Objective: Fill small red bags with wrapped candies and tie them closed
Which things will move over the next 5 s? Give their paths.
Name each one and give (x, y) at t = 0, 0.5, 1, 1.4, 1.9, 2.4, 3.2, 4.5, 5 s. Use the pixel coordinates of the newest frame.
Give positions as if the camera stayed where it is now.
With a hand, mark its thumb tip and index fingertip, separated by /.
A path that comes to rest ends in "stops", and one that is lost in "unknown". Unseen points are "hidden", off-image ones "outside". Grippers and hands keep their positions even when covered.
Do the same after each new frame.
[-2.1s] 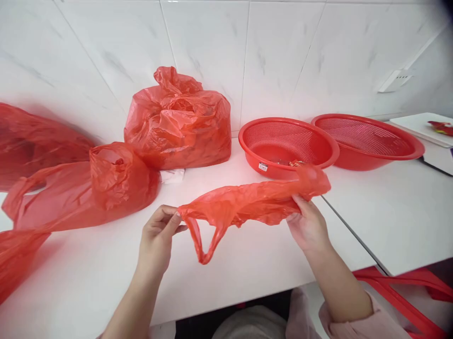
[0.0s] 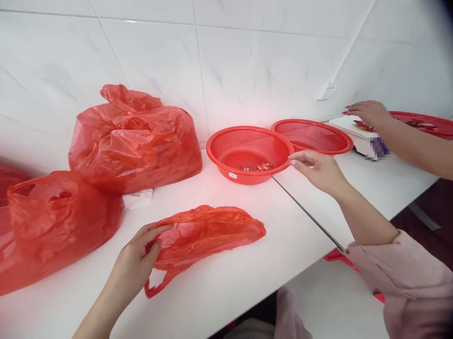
small red plastic bag: (207, 237) (228, 228) (230, 236) (221, 233) (213, 231) (217, 231) (227, 223) (210, 227) (217, 228)
square red candy packet: hidden (248, 166) (244, 153) (210, 199) (228, 205) stops
red and white wrapped candy: hidden hidden hidden (229, 162) (229, 162) (229, 162) (230, 164) (202, 209) (202, 209)
left hand: (161, 240)/(173, 229) (195, 230)/(197, 212) (193, 233)/(197, 217) (194, 231)/(196, 215) (193, 240)/(196, 212) (195, 248)/(190, 210) (198, 241)/(201, 215) (191, 242)/(189, 212) (199, 250)/(190, 212)
right hand: (293, 164)/(289, 162) (248, 172)/(246, 164) (246, 164)/(245, 154) (215, 219)/(212, 198) (222, 221)/(225, 200) (229, 205)/(225, 191) (229, 173)/(226, 168) (233, 197)/(227, 195) (257, 167)/(255, 154)

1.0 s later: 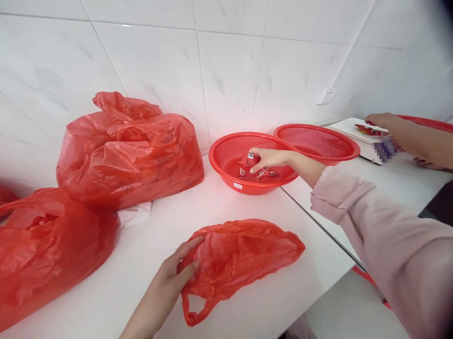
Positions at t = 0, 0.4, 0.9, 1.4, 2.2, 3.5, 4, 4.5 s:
small red plastic bag: (241, 258) (230, 256) (222, 253) (225, 252) (237, 243) (218, 249) (227, 251) (225, 248)
square red candy packet: (249, 162) (219, 223) (235, 223) stops
red and white wrapped candy: hidden (234, 172) (234, 172) (234, 172) (234, 173) (209, 229) stops
small orange-red wrapped candy: (270, 174) (270, 174) (270, 174) (270, 174) (270, 174) (270, 174) (264, 178) (260, 170)
left hand: (200, 257)/(201, 234) (201, 256)/(201, 233) (200, 266)/(201, 230) (201, 275)/(194, 227) (205, 265)/(206, 234) (198, 270)/(193, 231) (207, 280)/(195, 231) (205, 269)/(189, 229)
right hand: (252, 173)/(250, 163) (228, 246)/(221, 217) (232, 242)/(232, 215) (238, 221)/(231, 204) (234, 182)/(230, 177) (241, 211)/(233, 208) (263, 176)/(260, 162) (259, 174)/(262, 169)

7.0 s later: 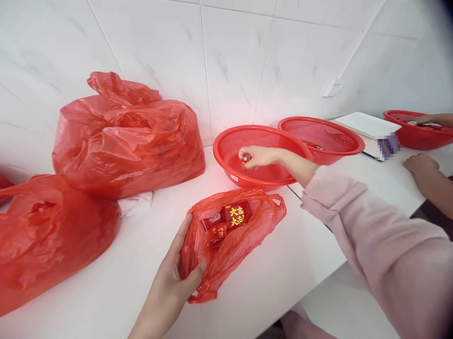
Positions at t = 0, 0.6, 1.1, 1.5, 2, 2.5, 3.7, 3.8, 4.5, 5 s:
small red plastic bag: (228, 237) (227, 241) (220, 245) (227, 240) (228, 241) (214, 290) hidden (150, 236) (181, 291) (184, 332)
round red plastic basket: (262, 156) (262, 156) (262, 162) (257, 161) (281, 162) stops
tiny wrapped candy: (246, 158) (225, 209) (217, 247) (217, 247) hidden hidden hidden hidden hidden hidden
left hand: (206, 253)/(186, 217) (206, 254)/(188, 217) (203, 251)/(185, 217) (207, 247)/(182, 215) (185, 270)/(182, 280) unknown
right hand: (245, 169)/(244, 162) (228, 211)/(219, 217) (265, 208)/(250, 202) (266, 196)/(255, 185) (284, 225)/(288, 231) (288, 96)/(294, 113) unknown

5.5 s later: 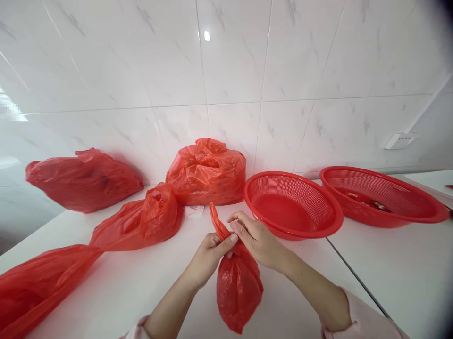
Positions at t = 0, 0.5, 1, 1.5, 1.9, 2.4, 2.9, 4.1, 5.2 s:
small red plastic bag: (237, 282) (243, 252) (239, 284) (232, 273) (237, 267) (242, 262) (243, 264) (238, 277) (232, 281)
left hand: (238, 234)/(233, 260) (238, 244)/(238, 243) (242, 252)/(241, 253) (229, 237)/(225, 240) (229, 248)/(236, 241) (230, 252)/(239, 239) (229, 253)/(234, 244) (224, 257)/(229, 247) (241, 264)/(238, 240)
right hand: (233, 220)/(230, 227) (247, 246)/(246, 244) (231, 263)/(228, 226) (231, 268)/(230, 234) (242, 252)/(237, 250) (254, 249)/(248, 242) (260, 254)/(263, 262) (230, 242)/(232, 234) (228, 215)/(229, 227)

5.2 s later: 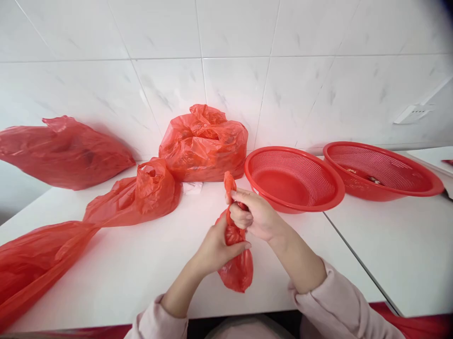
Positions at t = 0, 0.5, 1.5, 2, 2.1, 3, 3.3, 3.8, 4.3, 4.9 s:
small red plastic bag: (236, 254) (231, 248) (224, 242) (229, 253) (228, 233) (233, 253) (228, 257) (228, 250) (233, 252) (228, 271)
left hand: (244, 238)/(240, 216) (234, 242)/(232, 229) (215, 213)/(221, 218) (222, 217)/(228, 215) (224, 224)/(228, 222) (225, 220)/(225, 217) (227, 223)/(232, 221) (231, 232)/(236, 228) (222, 231)/(225, 230) (224, 225)/(232, 227)
right hand: (232, 192)/(233, 203) (242, 186)/(246, 194) (281, 206)/(293, 222) (242, 219)/(246, 234) (243, 229)/(245, 242) (238, 233)/(239, 229) (237, 225)/(235, 220) (246, 230)/(241, 235) (260, 244)/(259, 251) (228, 239)/(233, 252)

